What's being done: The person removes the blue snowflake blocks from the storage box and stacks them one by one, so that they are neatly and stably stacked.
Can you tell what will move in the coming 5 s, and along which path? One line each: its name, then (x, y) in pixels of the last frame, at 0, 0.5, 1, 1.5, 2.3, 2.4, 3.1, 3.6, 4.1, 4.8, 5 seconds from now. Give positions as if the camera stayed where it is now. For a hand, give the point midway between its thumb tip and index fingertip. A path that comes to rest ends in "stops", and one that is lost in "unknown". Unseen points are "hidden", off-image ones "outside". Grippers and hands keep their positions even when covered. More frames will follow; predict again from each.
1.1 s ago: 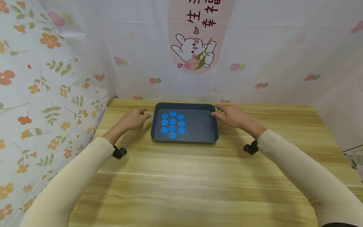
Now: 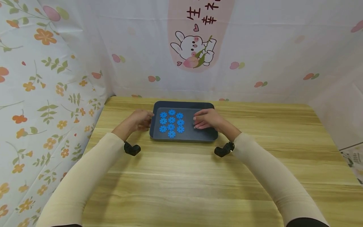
blue snowflake block: (180, 129) (180, 129) (180, 129) (180, 129) (185, 127) (187, 122) (211, 116) (224, 120) (229, 123) stops
right hand: (196, 117) (186, 126) (182, 128) (181, 130) (187, 126) (189, 122) (213, 114) (227, 118) (233, 121) stops

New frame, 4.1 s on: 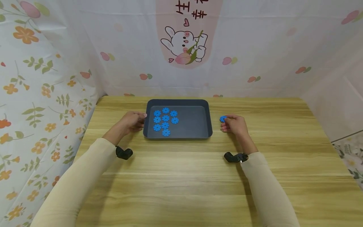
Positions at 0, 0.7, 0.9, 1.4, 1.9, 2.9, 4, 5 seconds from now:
blue snowflake block: (175, 120) (175, 120) (175, 120) (175, 120) (175, 120) (175, 120) (176, 121) (188, 118)
right hand: (227, 117) (228, 118) (229, 116) (225, 104) (208, 102) (179, 114) (178, 122) (190, 116)

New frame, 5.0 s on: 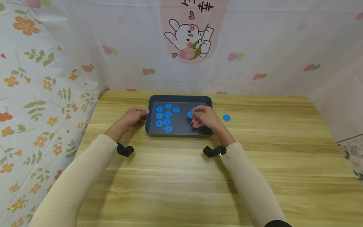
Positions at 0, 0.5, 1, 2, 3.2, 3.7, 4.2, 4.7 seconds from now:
blue snowflake block: (191, 115) (204, 112) (223, 112) (227, 117) stops
right hand: (193, 113) (206, 110) (225, 109) (231, 114) (230, 115) (230, 114) (227, 102) (213, 95)

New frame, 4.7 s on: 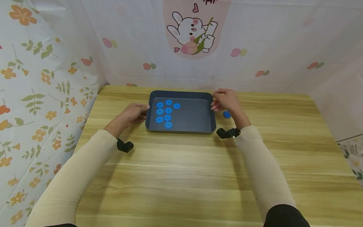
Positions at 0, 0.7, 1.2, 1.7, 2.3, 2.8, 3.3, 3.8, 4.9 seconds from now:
blue snowflake block: (176, 106) (176, 106) (176, 106) (176, 106) (178, 106) (178, 107) (187, 104) (203, 103) (230, 110)
right hand: (215, 92) (189, 98) (180, 101) (177, 105) (179, 107) (179, 108) (187, 102) (203, 101) (232, 109)

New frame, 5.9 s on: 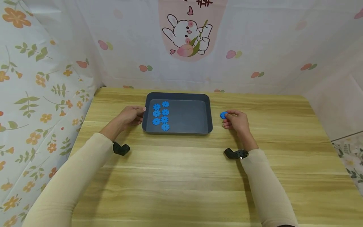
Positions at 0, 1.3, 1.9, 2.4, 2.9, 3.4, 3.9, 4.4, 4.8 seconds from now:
blue snowflake block: (165, 127) (165, 127) (165, 127) (165, 127) (165, 127) (165, 127) (165, 127) (166, 126) (171, 118)
right hand: (228, 113) (219, 96) (195, 98) (179, 105) (171, 115) (166, 123) (165, 127) (168, 126) (173, 119)

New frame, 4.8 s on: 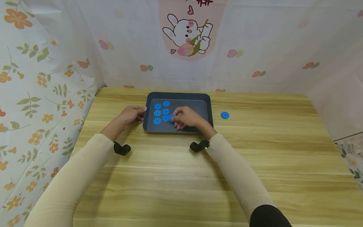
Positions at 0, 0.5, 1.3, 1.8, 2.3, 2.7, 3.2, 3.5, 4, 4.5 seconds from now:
blue snowflake block: (172, 118) (191, 109) (218, 105) (226, 111) (225, 114) stops
right hand: (174, 118) (191, 107) (221, 103) (229, 110) (229, 112) (229, 112) (229, 113) (230, 110) (217, 98) (193, 98)

